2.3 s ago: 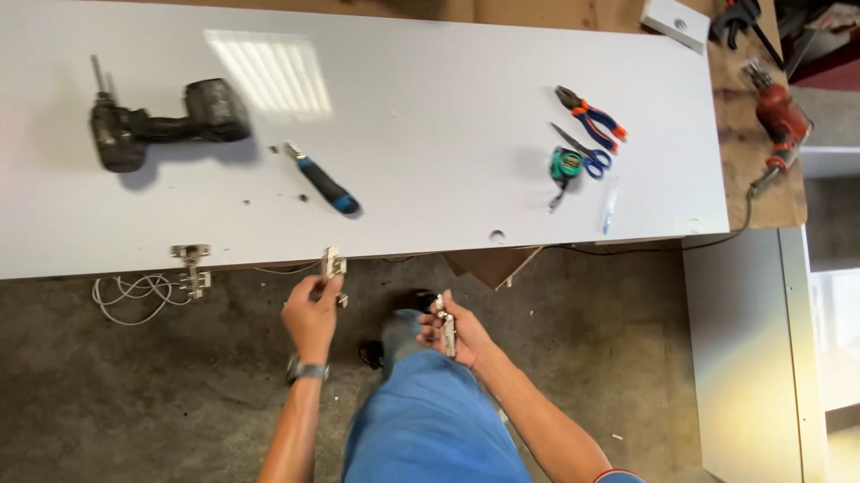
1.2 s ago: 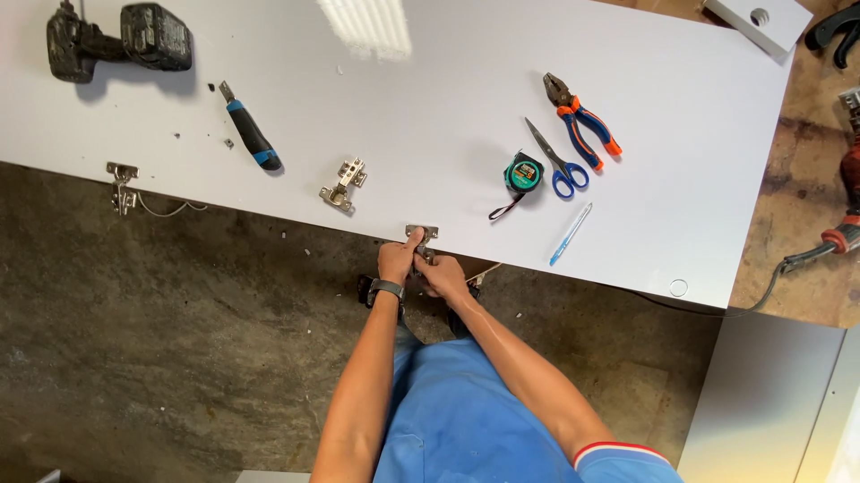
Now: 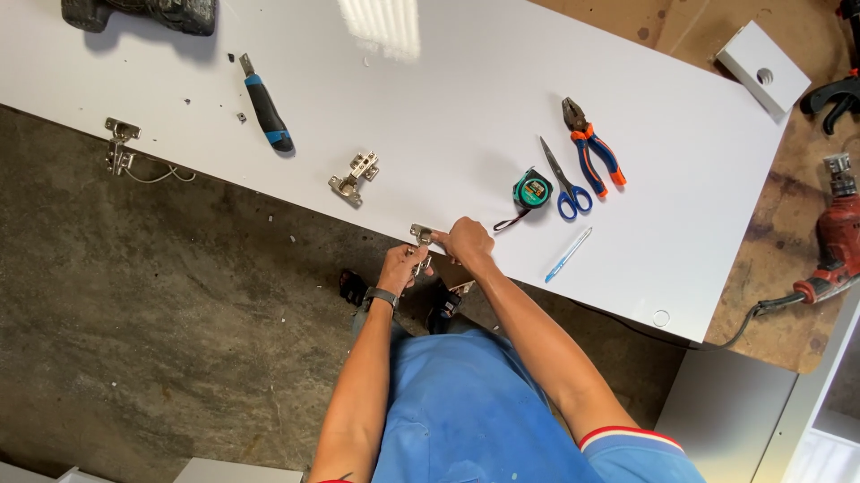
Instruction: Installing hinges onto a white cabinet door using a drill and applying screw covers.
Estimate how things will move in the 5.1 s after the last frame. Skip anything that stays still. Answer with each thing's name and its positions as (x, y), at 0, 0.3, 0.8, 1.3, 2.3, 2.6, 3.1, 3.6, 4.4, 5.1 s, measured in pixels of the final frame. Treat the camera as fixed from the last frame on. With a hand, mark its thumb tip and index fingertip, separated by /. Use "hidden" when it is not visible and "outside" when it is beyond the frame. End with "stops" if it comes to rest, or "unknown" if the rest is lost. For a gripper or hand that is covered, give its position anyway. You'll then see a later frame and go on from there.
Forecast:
metal cabinet hinge: (353, 178) (353, 178) (353, 178) (353, 178) (353, 178) (366, 171) (338, 127) (336, 92) stops
metal cabinet hinge: (421, 246) (418, 248) (414, 244) (409, 248) (373, 176) (384, 164) (359, 129) (362, 108) stops
pink screw box: hidden hidden hidden hidden outside outside outside (208, 37) (465, 106) (465, 106)
blue and clear pen: (568, 255) (568, 255) (568, 255) (568, 255) (568, 255) (568, 255) (568, 255) (568, 255) (601, 241) (628, 228)
black and blue utility knife: (266, 105) (266, 105) (266, 105) (266, 105) (266, 105) (266, 105) (288, 109) (295, 72) stops
left hand: (425, 244)/(423, 257) (423, 244)/(420, 258) (423, 243)/(422, 256) (410, 247)/(414, 257) (245, 109)/(250, 112) (44, 44)/(4, 9) outside (212, 106)/(199, 91) (397, 164)/(401, 169) (452, 233)/(448, 228)
right hand: (430, 235)/(451, 256) (431, 238)/(450, 257) (429, 234)/(447, 254) (437, 216)/(440, 243) (376, 192)/(416, 167) (372, 194)/(413, 174) (349, 151)/(388, 136) (419, 210)/(444, 189) (579, 257)/(599, 238) (617, 226)/(622, 210)

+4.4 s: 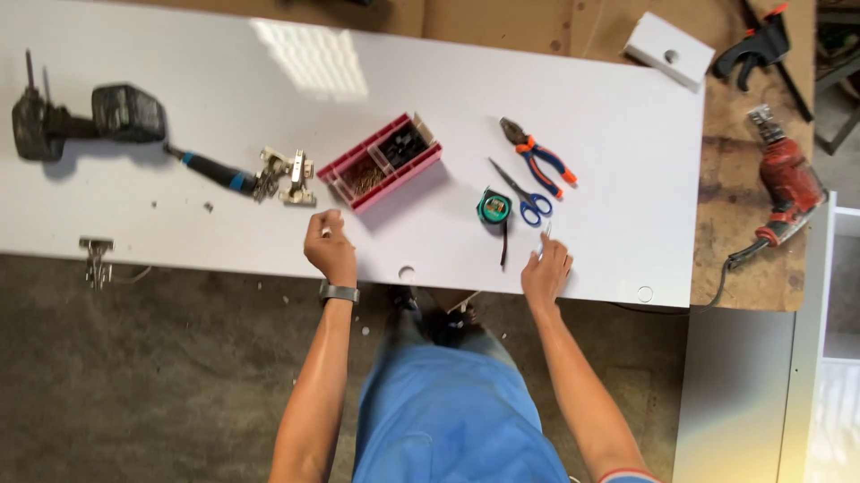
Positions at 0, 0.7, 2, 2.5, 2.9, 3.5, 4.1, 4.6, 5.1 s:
blue and clear pen: (546, 237) (569, 221) (561, 216) (560, 215) stops
left hand: (335, 213)/(341, 215) (402, 266)/(397, 261) (401, 268)/(397, 265) (394, 271)/(389, 267) (393, 269)/(389, 266) (394, 263)/(391, 268) (392, 262)/(388, 268) (394, 256)/(391, 264) (389, 260)/(394, 274)
right hand: (531, 257)/(544, 235) (557, 221)/(557, 205) (552, 216)/(551, 207) stops

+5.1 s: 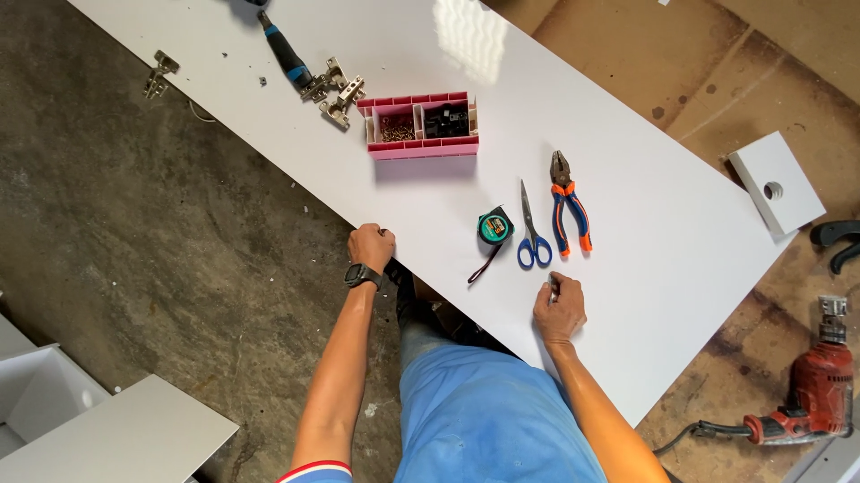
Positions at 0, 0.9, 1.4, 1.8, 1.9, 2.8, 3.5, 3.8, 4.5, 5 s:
orange and blue pliers: (566, 199) (566, 199) (566, 199) (566, 199) (566, 199) (588, 191) (372, 244) (377, 241) (365, 236) (362, 240)
blue and clear pen: (552, 288) (556, 287) (555, 284) (543, 316) stops
left hand: (381, 234)/(376, 248) (389, 235)/(384, 237) (391, 235)/(388, 236) (406, 252)/(375, 237) (413, 256)/(370, 246) (426, 259)/(418, 260) (417, 254)/(413, 252) (418, 249)/(413, 252) stops
right hand: (546, 284)/(551, 276) (548, 282)/(554, 273) (547, 279)/(553, 271) (561, 258)/(589, 245) (559, 244)/(601, 226) (558, 223)/(585, 195) (383, 267)/(373, 241) (388, 263)/(377, 246) (376, 255)/(373, 242) (370, 256)/(371, 248)

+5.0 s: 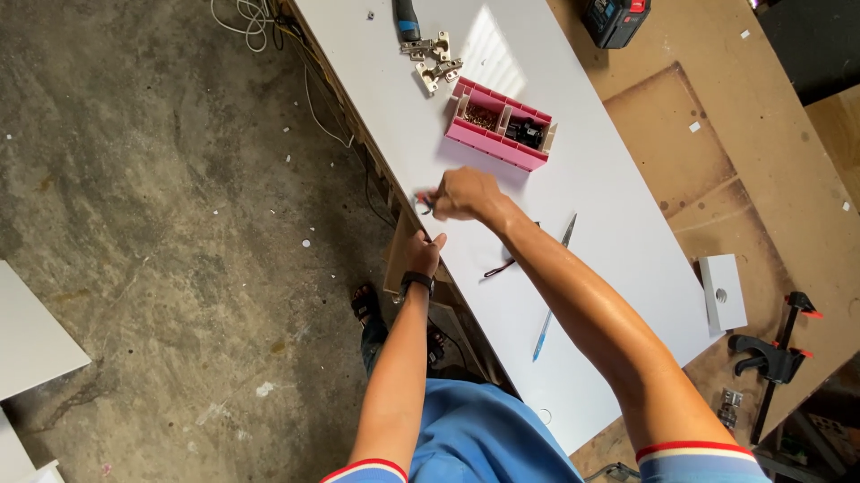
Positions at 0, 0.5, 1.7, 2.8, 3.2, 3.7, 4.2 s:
orange and blue pliers: (429, 200) (432, 213) (462, 215) (542, 328) (557, 283) (510, 281) (525, 281)
small black plastic piece: hidden hidden hidden hidden (521, 142) (535, 219) (484, 209)
left hand: (444, 236)/(434, 244) (444, 237)/(434, 248) (443, 241)/(410, 204) (516, 166)/(516, 157) (511, 134)/(514, 132) (529, 225)/(529, 220) (494, 218)/(488, 201)
right hand: (441, 214)/(441, 209) (443, 224)/(453, 223) (471, 250)/(475, 218) (525, 349)/(515, 335) (533, 323)/(529, 275) (501, 330)/(497, 303) (522, 341)/(514, 310)

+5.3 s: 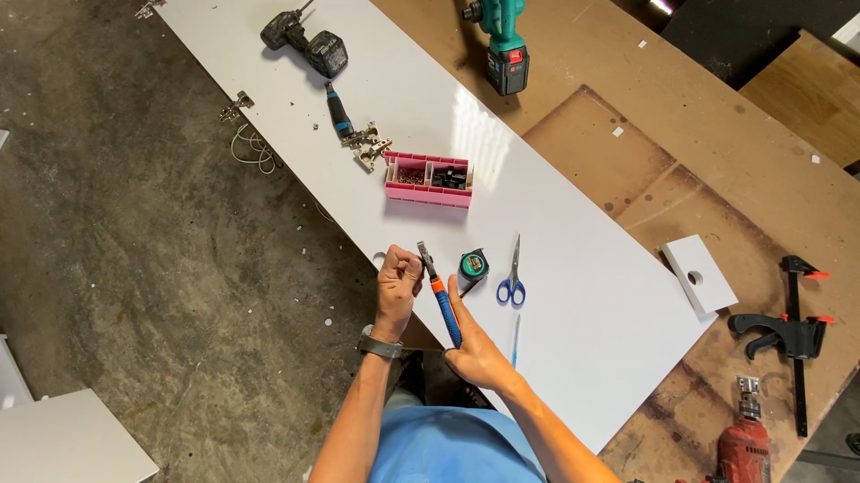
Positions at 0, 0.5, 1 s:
orange and blue pliers: (439, 291) (427, 291) (371, 300)
small black plastic piece: (418, 260) (403, 260) (335, 275)
left hand: (414, 258)/(415, 267) (402, 261)/(399, 271) (334, 278)/(335, 289)
right hand: (452, 354)/(456, 275) (449, 345)/(440, 279) (400, 339)/(378, 294)

